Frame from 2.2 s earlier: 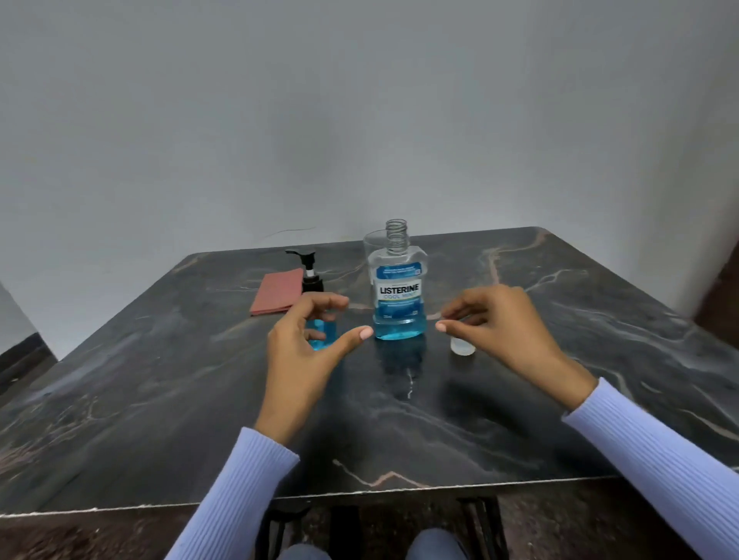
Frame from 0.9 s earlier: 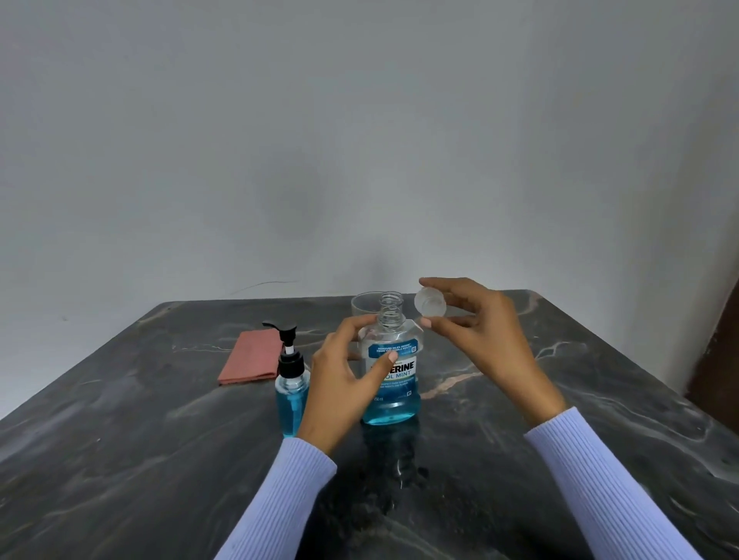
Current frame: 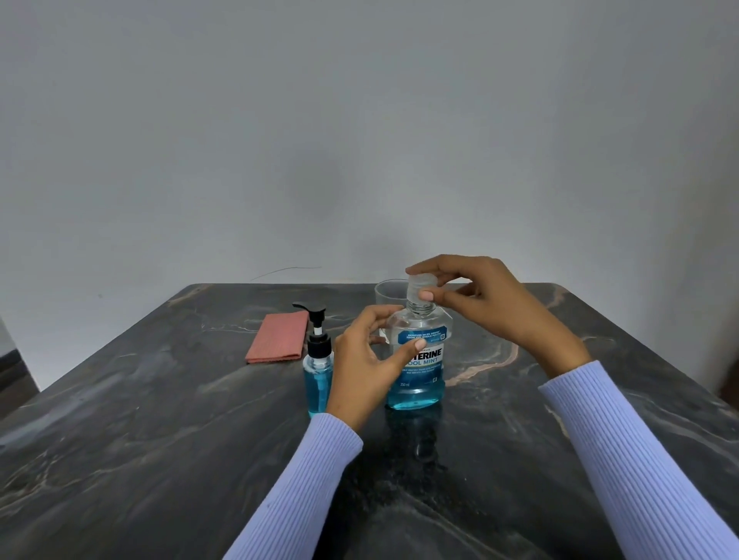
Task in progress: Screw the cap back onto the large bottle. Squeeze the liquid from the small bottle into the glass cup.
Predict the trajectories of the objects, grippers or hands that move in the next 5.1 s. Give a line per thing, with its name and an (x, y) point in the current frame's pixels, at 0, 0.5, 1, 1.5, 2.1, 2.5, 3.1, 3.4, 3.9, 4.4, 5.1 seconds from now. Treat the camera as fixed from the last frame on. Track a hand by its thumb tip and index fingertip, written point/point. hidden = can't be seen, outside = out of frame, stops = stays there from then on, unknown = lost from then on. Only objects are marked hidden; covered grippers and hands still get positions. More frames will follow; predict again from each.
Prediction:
large Listerine mouthwash bottle: (418, 353) (424, 357) (423, 357) (424, 358) (424, 356) (454, 354) (501, 353) stops
translucent bottle cap: (421, 288) (429, 290) (428, 290) (428, 291) (428, 291) (457, 290) (511, 288) stops
clear glass cup: (390, 297) (390, 297) (390, 297) (390, 297) (390, 297) (390, 297) (390, 297) (390, 297) (395, 308) (388, 336) (393, 367)
left hand: (425, 340)/(404, 310) (431, 340)/(411, 313) (431, 340)/(410, 313) (431, 341)/(409, 312) (429, 343)/(408, 310) (461, 348)/(436, 320) (490, 344)/(459, 301) (274, 279)/(267, 277) (267, 322)/(276, 325) (267, 321)/(285, 332) (321, 355)/(304, 338)
right hand: (419, 292)/(407, 270) (420, 299)/(422, 271) (427, 300)/(424, 271) (429, 300)/(426, 272) (464, 325)/(472, 316) (412, 427)/(419, 420) (397, 431)/(403, 424) (370, 367)/(392, 342) (373, 312)/(422, 298) (370, 343)/(413, 315) (392, 401)/(430, 343)

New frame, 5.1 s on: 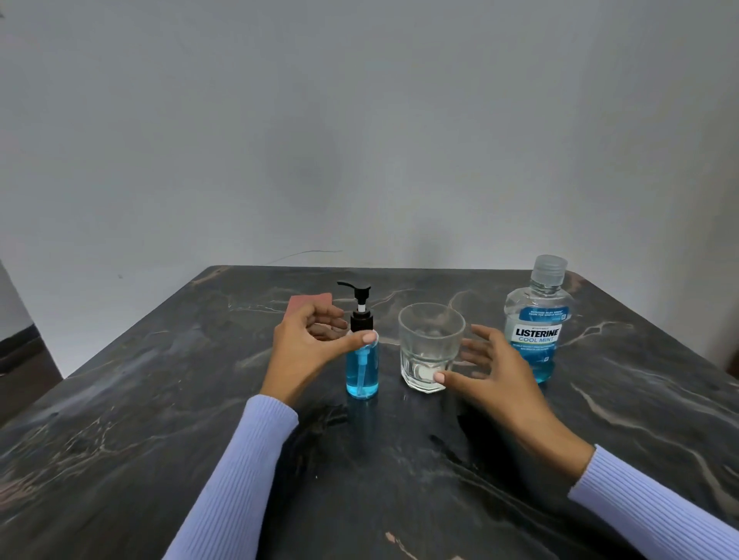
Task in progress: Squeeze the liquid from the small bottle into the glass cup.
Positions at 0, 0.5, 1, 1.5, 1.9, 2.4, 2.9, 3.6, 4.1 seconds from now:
small pump bottle of blue liquid: (363, 349) (393, 368) (482, 386) (492, 363) (491, 362) (486, 360) (482, 352) (486, 362) (485, 363)
clear glass cup: (430, 346) (430, 346) (430, 346) (431, 347) (401, 360) stops
left hand: (368, 330)/(345, 316) (405, 359)/(384, 340) (478, 373)/(442, 360) (455, 370)/(415, 318) (423, 386)/(383, 331) (412, 375)/(384, 328) stops
right hand: (431, 377)/(464, 323) (471, 383)/(482, 351) (467, 396)/(489, 340) (484, 371)/(505, 316) (467, 367)/(519, 272) (456, 376)/(487, 288) (465, 376)/(436, 281) (468, 381)/(426, 294) (464, 384)/(416, 298)

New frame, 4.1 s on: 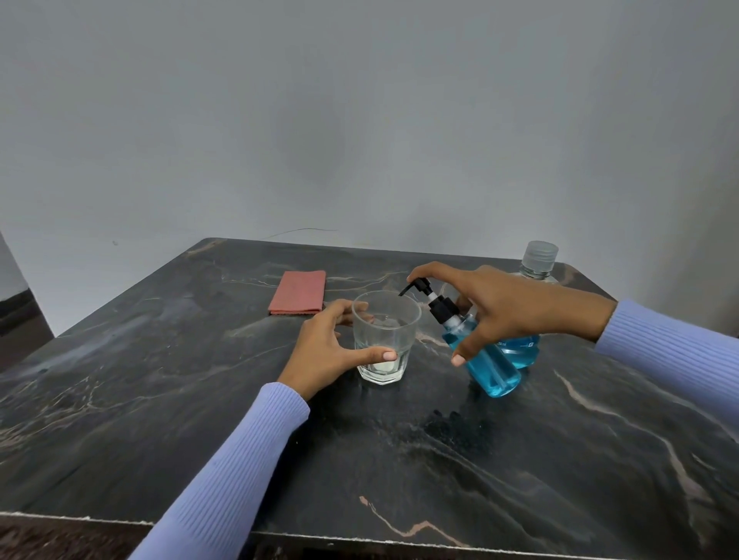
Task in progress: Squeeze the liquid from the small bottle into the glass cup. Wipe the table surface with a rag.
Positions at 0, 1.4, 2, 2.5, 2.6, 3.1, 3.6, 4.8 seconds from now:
small pump bottle of blue liquid: (469, 343) (469, 334) (465, 332) (460, 343) (459, 349) (450, 337) (424, 291) (412, 270)
clear glass cup: (385, 336) (385, 336) (385, 336) (384, 336) (384, 335) (381, 331) (367, 290) (362, 273)
left hand: (397, 353)/(371, 303) (397, 353)/(372, 304) (398, 355)/(373, 305) (398, 354)/(371, 305) (397, 355)/(372, 306) (393, 350)/(361, 303) (379, 301)/(348, 274) (361, 293)/(339, 272)
right hand: (447, 363)/(405, 276) (443, 349)/(408, 269) (441, 348)/(431, 249) (448, 355)/(485, 300) (448, 360)/(485, 305) (439, 359)/(460, 329) (414, 306)/(432, 290) (401, 317)/(425, 289)

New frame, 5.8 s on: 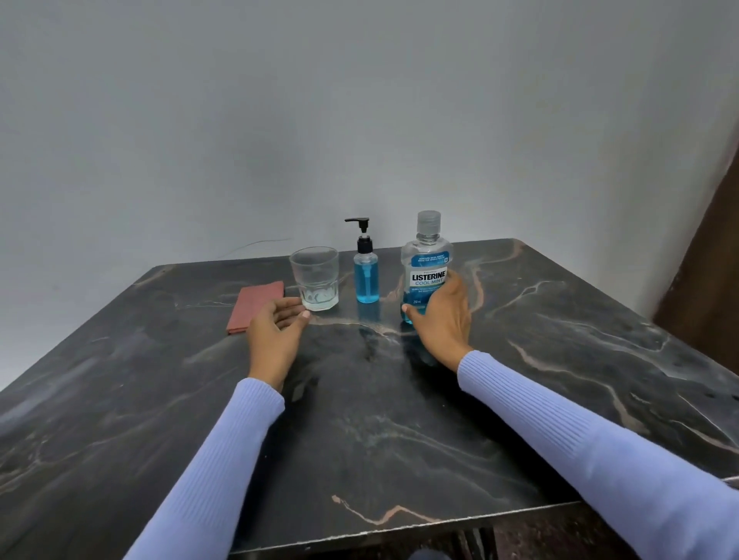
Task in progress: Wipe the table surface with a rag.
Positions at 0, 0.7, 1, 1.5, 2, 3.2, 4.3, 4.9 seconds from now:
large Listerine mouthwash bottle: (426, 275) (408, 252) stops
translucent bottle cap: (428, 223) (410, 209) stops
folded pink rag: (254, 305) (254, 305) (254, 305) (254, 305) (244, 305) (377, 403) (312, 379) (308, 378)
left hand: (307, 313)/(299, 299) (305, 310)/(296, 296) (304, 309)/(296, 296) (275, 297)/(271, 289) (211, 314)/(209, 306) (259, 414)/(254, 432) (240, 409)/(262, 413) (207, 391)/(250, 396)
right hand: (405, 306)/(443, 274) (390, 279)/(427, 262) (391, 279)/(428, 262) (351, 301)/(368, 273) (248, 327)/(257, 321) (421, 421)/(391, 391) (326, 395)/(316, 364) (323, 385)/(305, 354)

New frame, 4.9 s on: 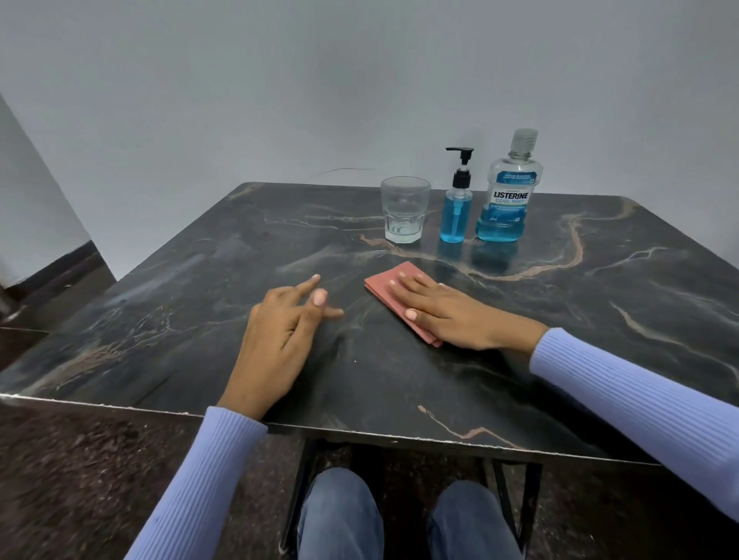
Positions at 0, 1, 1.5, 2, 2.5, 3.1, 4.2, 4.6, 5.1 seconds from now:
folded pink rag: (405, 298) (391, 372) (531, 385) (400, 319) (550, 319) (520, 392) (508, 285) (528, 322) (474, 282)
left hand: (319, 291)/(344, 307) (341, 311)/(348, 330) (343, 316)/(345, 333) (352, 317)/(343, 340) (401, 313)/(370, 338) (393, 315)/(382, 335) (412, 289)/(384, 327) (468, 276)/(454, 304) (474, 249)/(475, 251)
right hand: (407, 311)/(391, 280) (384, 392)/(364, 347) (512, 401)/(495, 350) (385, 332)/(383, 300) (520, 327)/(526, 299) (495, 412)/(479, 361) (503, 300)/(496, 299) (523, 298)/(507, 277) (467, 272)/(469, 232)

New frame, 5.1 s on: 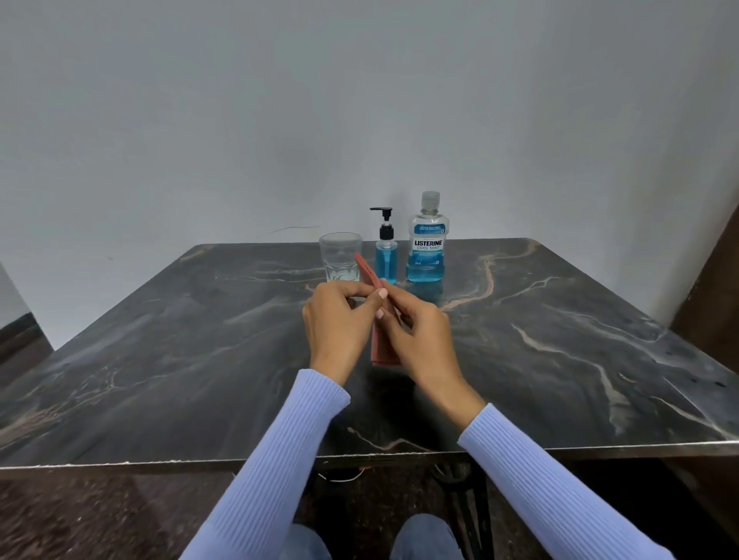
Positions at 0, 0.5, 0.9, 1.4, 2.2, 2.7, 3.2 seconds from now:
folded pink rag: (380, 314) (370, 310) (330, 291) (285, 288) (292, 281) stops
left hand: (381, 288)/(384, 290) (364, 283)/(364, 280) (310, 272)/(306, 269) (273, 272)/(265, 273) (303, 304)/(302, 297) (305, 295)/(304, 288) (291, 289)/(303, 285)
right hand: (378, 307)/(378, 274) (388, 317)/(388, 309) (350, 292)/(358, 282) (301, 281)/(305, 276) (355, 277)/(354, 275) (366, 286)/(366, 279) (373, 290)/(372, 281)

